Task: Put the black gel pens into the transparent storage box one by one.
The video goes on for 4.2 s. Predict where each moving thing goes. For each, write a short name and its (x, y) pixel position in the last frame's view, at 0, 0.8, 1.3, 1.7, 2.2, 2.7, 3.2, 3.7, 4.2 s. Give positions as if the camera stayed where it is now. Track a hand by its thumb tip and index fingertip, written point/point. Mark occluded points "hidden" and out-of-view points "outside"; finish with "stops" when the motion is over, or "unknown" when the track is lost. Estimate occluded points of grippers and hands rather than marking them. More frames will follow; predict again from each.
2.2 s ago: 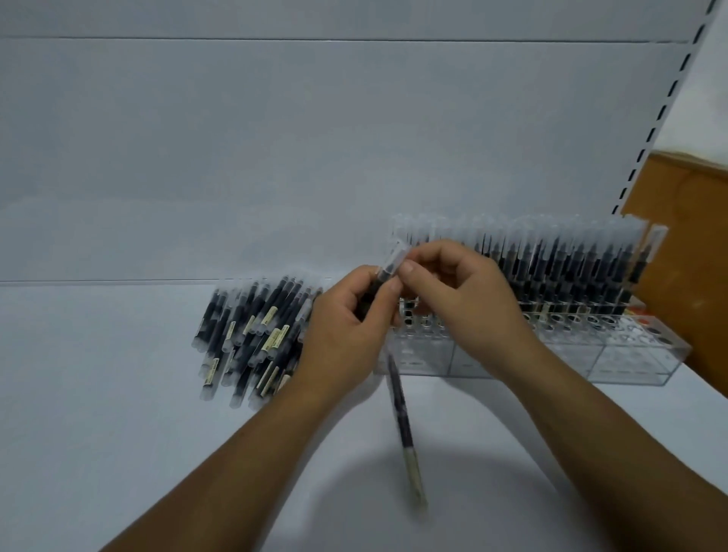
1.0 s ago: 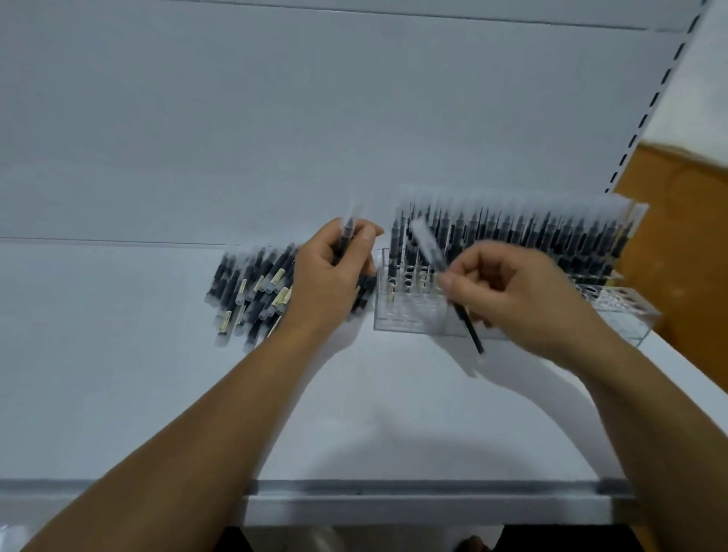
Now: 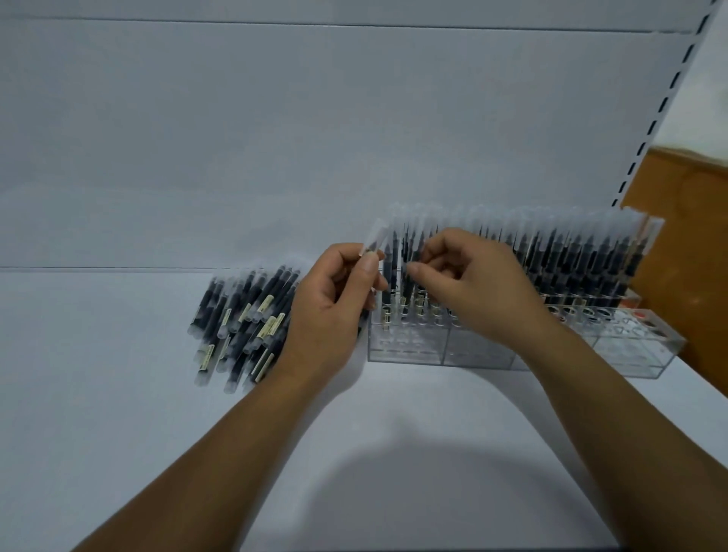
black gel pen: (364, 262) (429, 254) (446, 258) (423, 278) (421, 277) hidden hidden hidden hidden
black gel pen: hidden hidden hidden hidden hidden hidden hidden (275, 319) (269, 335)
left hand: (370, 259)/(383, 260) (411, 281)/(391, 239) (428, 329)/(393, 283) (428, 330)/(391, 298) (342, 291)/(329, 274) (234, 329)/(247, 299) (210, 313)/(216, 309) (222, 319)/(206, 314) (146, 331)/(162, 331)
right hand: (405, 264)/(418, 265) (446, 222)/(453, 225) (458, 219)/(468, 217) (416, 266)/(433, 267) (423, 261)/(438, 273) (248, 347)/(258, 307) (255, 344)/(266, 305) (275, 333)/(270, 296) (252, 334)/(259, 303)

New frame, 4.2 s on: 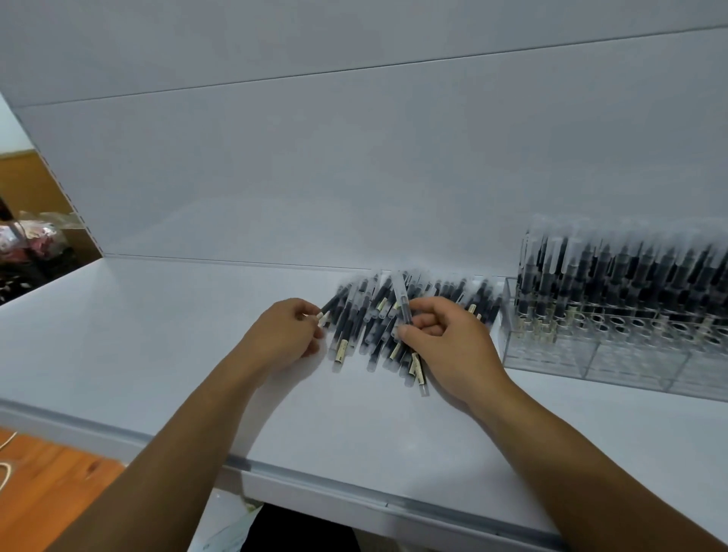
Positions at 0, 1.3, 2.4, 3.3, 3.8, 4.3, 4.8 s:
black gel pen: (409, 328) (496, 289) (586, 290) stops
black gel pen: hidden (440, 268) (573, 310) (672, 234) (628, 259) (605, 287) (603, 296)
black gel pen: hidden (429, 267) (559, 306) (555, 311) (556, 312) (557, 312) (564, 312)
left hand: (312, 314)/(322, 316) (441, 290)/(449, 297) (567, 350)/(581, 348) (557, 347)/(569, 340) (558, 346)/(569, 341) (560, 346)/(569, 341) (566, 350)/(575, 345)
right hand: (398, 325)/(404, 300) (483, 278)/(497, 262) (574, 297)/(589, 287) (653, 234)/(651, 231) (613, 258)/(619, 259) (593, 290)/(601, 284) (618, 290)/(616, 283)

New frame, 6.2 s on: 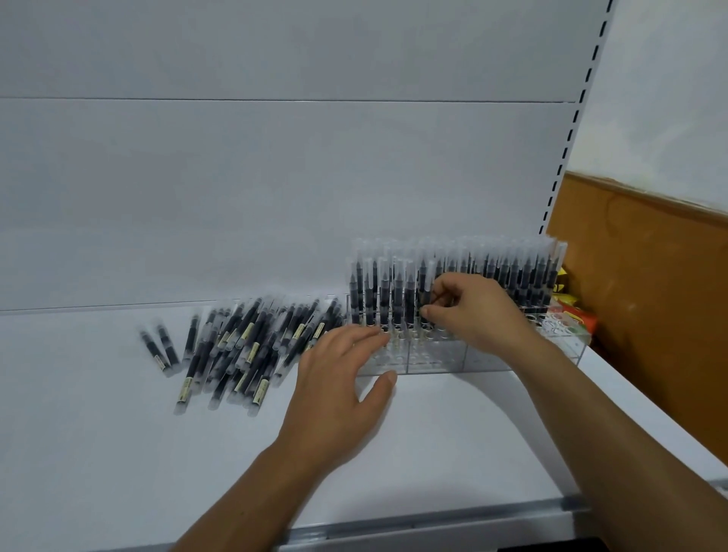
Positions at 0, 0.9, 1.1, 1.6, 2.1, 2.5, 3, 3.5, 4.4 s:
black gel pen: hidden hidden hidden (256, 337) (252, 314) (244, 298) (257, 301) (434, 263) (450, 272)
black gel pen: hidden hidden hidden (172, 355) (180, 346) (199, 312) (228, 283) (362, 284) (421, 310)
black gel pen: hidden hidden hidden (165, 360) (173, 354) (190, 325) (221, 287) (349, 298) (404, 327)
left hand: (393, 369)/(392, 330) (162, 342)/(161, 331) (180, 338)/(176, 342) (186, 345)/(164, 355) (188, 343)/(180, 348) (199, 322)/(207, 325) (229, 289)/(230, 280) (351, 308)/(353, 290) (411, 343)/(410, 319)
right hand: (421, 307)/(430, 306) (204, 364)/(217, 328) (207, 355)/(229, 320) (247, 342)/(240, 323) (262, 320)/(249, 324) (239, 314)/(240, 307) (257, 323)/(258, 315) (424, 285)/(427, 279) (442, 280)/(448, 276)

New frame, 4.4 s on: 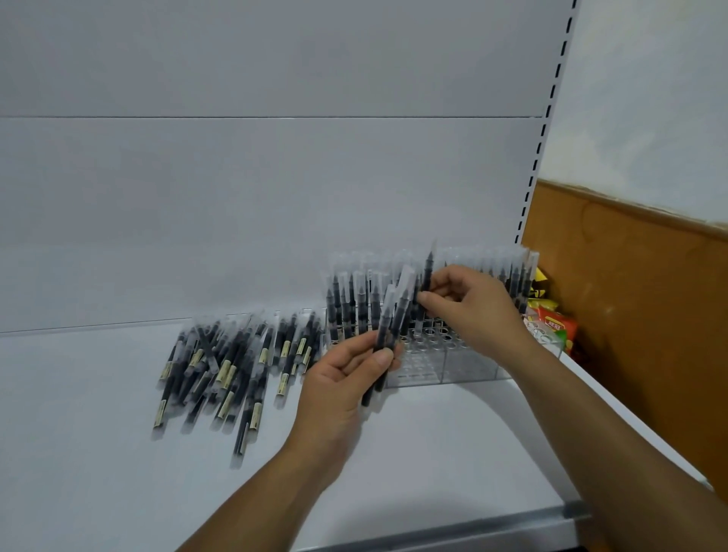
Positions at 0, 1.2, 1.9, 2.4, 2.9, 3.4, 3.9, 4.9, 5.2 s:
black gel pen: (425, 285) (415, 311) (415, 311) (415, 311) hidden hidden hidden hidden hidden
black gel pen: (396, 324) (462, 266) (429, 309) (429, 314) hidden hidden hidden hidden hidden
black gel pen: (380, 341) (382, 345) (383, 345) (385, 348) (405, 347) (466, 287) (443, 308) hidden hidden
left hand: (386, 358)/(386, 333) (385, 359)/(387, 336) (388, 359)/(388, 339) (392, 363)/(391, 340) (407, 372)/(411, 349) (421, 385)/(411, 337) (412, 384)/(405, 332) (228, 348)/(227, 327) (192, 360)/(182, 357)
right hand: (419, 292)/(424, 289) (457, 261)/(455, 261) (421, 309)/(431, 313) (423, 319)/(430, 318) (409, 343)/(411, 347) (468, 265)/(475, 268) (435, 300)/(447, 301) (295, 367)/(311, 375) (221, 371)/(241, 355)

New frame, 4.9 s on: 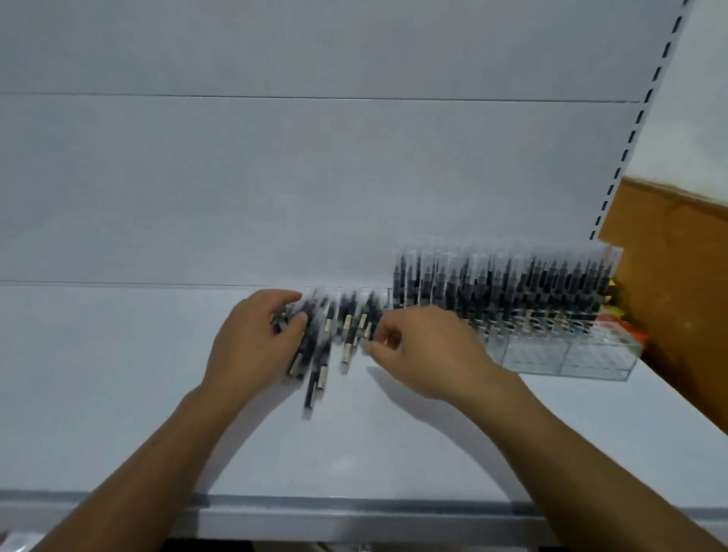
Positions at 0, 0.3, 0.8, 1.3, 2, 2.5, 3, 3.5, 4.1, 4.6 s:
black gel pen: hidden hidden hidden (304, 319) (297, 287) (294, 288) (451, 284) (580, 275) (522, 300) (520, 306)
black gel pen: hidden hidden hidden (245, 336) (244, 283) (260, 301) (408, 316) (497, 336) stops
black gel pen: hidden hidden hidden (232, 347) (234, 299) (245, 290) (392, 294) (482, 324) (481, 330) (483, 331)
left hand: (302, 313)/(300, 295) (267, 321)/(257, 318) (286, 302)/(239, 323) (267, 315)/(254, 319) (241, 256)/(242, 250) (258, 273)/(268, 269) (410, 282)/(420, 279) (501, 322)/(503, 308) (499, 327)/(502, 314) (500, 326)/(508, 315)
right hand: (364, 337)/(377, 346) (295, 334)/(310, 322) (295, 335)/(294, 323) (310, 326)/(300, 310) (301, 314)/(297, 307) (293, 313)/(288, 303) (439, 301)/(435, 304) (559, 287)/(560, 282) (516, 300)/(519, 301) (514, 311)/(521, 318)

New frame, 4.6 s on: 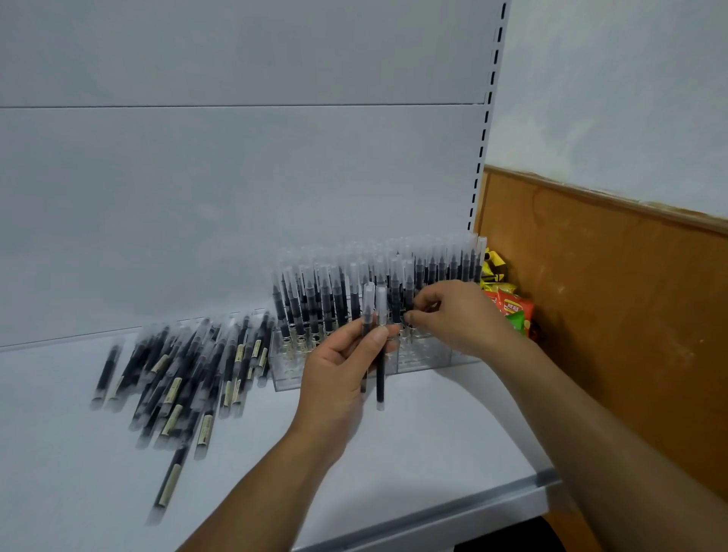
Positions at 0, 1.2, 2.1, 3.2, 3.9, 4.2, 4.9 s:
black gel pen: (381, 346) (432, 282) (423, 297) hidden hidden hidden hidden
black gel pen: (366, 340) (374, 344) (375, 344) (385, 334) (455, 269) (437, 289) (438, 301)
left hand: (381, 333)/(389, 319) (390, 339)/(394, 322) (391, 340)/(396, 323) (397, 342)/(407, 327) (385, 359)/(386, 325) (382, 362)/(386, 326) (374, 356)/(374, 316)
right hand: (403, 311)/(411, 316) (451, 236)/(447, 236) (418, 276)/(426, 277) (394, 322)/(393, 324) (456, 238)/(463, 242) (428, 277)/(441, 280) (431, 294)/(440, 299)

